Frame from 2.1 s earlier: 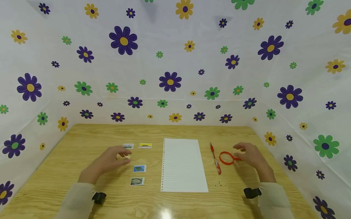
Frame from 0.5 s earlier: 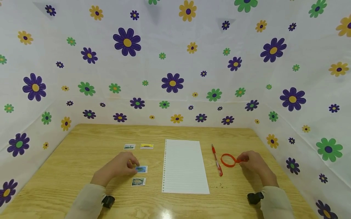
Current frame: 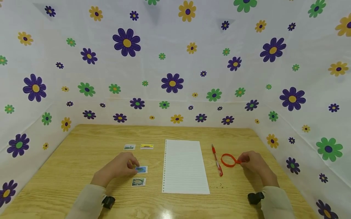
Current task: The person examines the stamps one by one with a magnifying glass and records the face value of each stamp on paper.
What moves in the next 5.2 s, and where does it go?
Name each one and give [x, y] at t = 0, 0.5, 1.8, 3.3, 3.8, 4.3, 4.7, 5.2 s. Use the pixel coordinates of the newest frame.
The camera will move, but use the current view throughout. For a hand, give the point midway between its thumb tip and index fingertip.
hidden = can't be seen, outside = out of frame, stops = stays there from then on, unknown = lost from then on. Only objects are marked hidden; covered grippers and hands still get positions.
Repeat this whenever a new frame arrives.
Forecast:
red magnifying glass: [233, 161] [235, 160] [208, 147] [172, 156] [163, 159] [158, 160] [156, 162] [154, 164]
right hand: [239, 161] [240, 162] [215, 148] [180, 154] [173, 156] [168, 158] [166, 159] [164, 161]

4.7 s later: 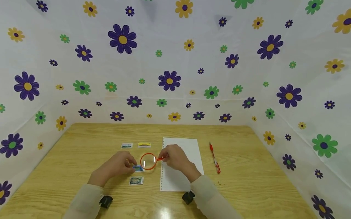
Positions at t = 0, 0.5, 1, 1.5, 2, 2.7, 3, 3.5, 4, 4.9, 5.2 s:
red magnifying glass: [154, 161] [151, 163] [150, 164] [150, 165] [150, 165] [150, 166] [151, 164] [161, 159] [178, 154] [203, 149] [211, 149]
right hand: [164, 157] [161, 159] [161, 160] [161, 160] [161, 161] [161, 161] [162, 161] [170, 156] [186, 152] [210, 149] [217, 150]

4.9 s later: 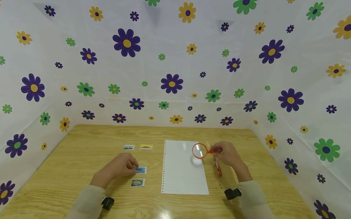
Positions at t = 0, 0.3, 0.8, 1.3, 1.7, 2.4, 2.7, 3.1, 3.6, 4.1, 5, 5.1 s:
red magnifying glass: [205, 151] [212, 151] [222, 153] [228, 154] [232, 155] [236, 158] [238, 159] [240, 160] stops
right hand: [212, 152] [219, 153] [227, 154] [234, 155] [238, 156] [242, 159] [245, 161] [246, 161] [247, 162] [247, 163] [247, 159] [246, 156]

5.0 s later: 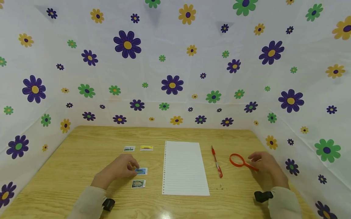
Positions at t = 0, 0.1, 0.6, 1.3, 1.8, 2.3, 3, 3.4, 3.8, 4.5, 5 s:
left hand: [140, 170] [140, 171] [141, 171] [141, 169] [156, 159] [166, 160] [167, 164] [169, 162] [168, 164] stops
right hand: [248, 159] [247, 157] [237, 154] [223, 152] [220, 152] [217, 153] [215, 154] stops

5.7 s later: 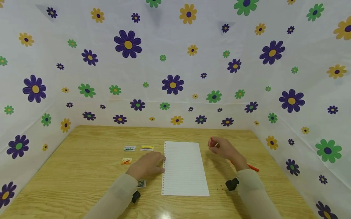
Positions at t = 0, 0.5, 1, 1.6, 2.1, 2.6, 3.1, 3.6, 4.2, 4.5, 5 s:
red pen: [211, 142] [207, 135] [202, 136] [191, 139] [190, 142] [189, 144] stops
right hand: [209, 147] [203, 143] [196, 142] [185, 144] [181, 147] [179, 149] [177, 149] [178, 148] [177, 152] [177, 150] [179, 149]

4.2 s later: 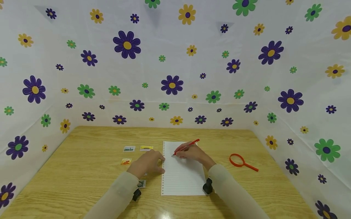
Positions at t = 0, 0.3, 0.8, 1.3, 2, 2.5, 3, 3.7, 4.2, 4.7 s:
red pen: [185, 147] [186, 146] [187, 145] [187, 145] [187, 145] [191, 143] [195, 144] [210, 157] [214, 164] [213, 163]
right hand: [177, 152] [177, 150] [178, 149] [179, 150] [178, 149] [180, 146] [185, 147] [206, 149] [212, 152] [211, 153]

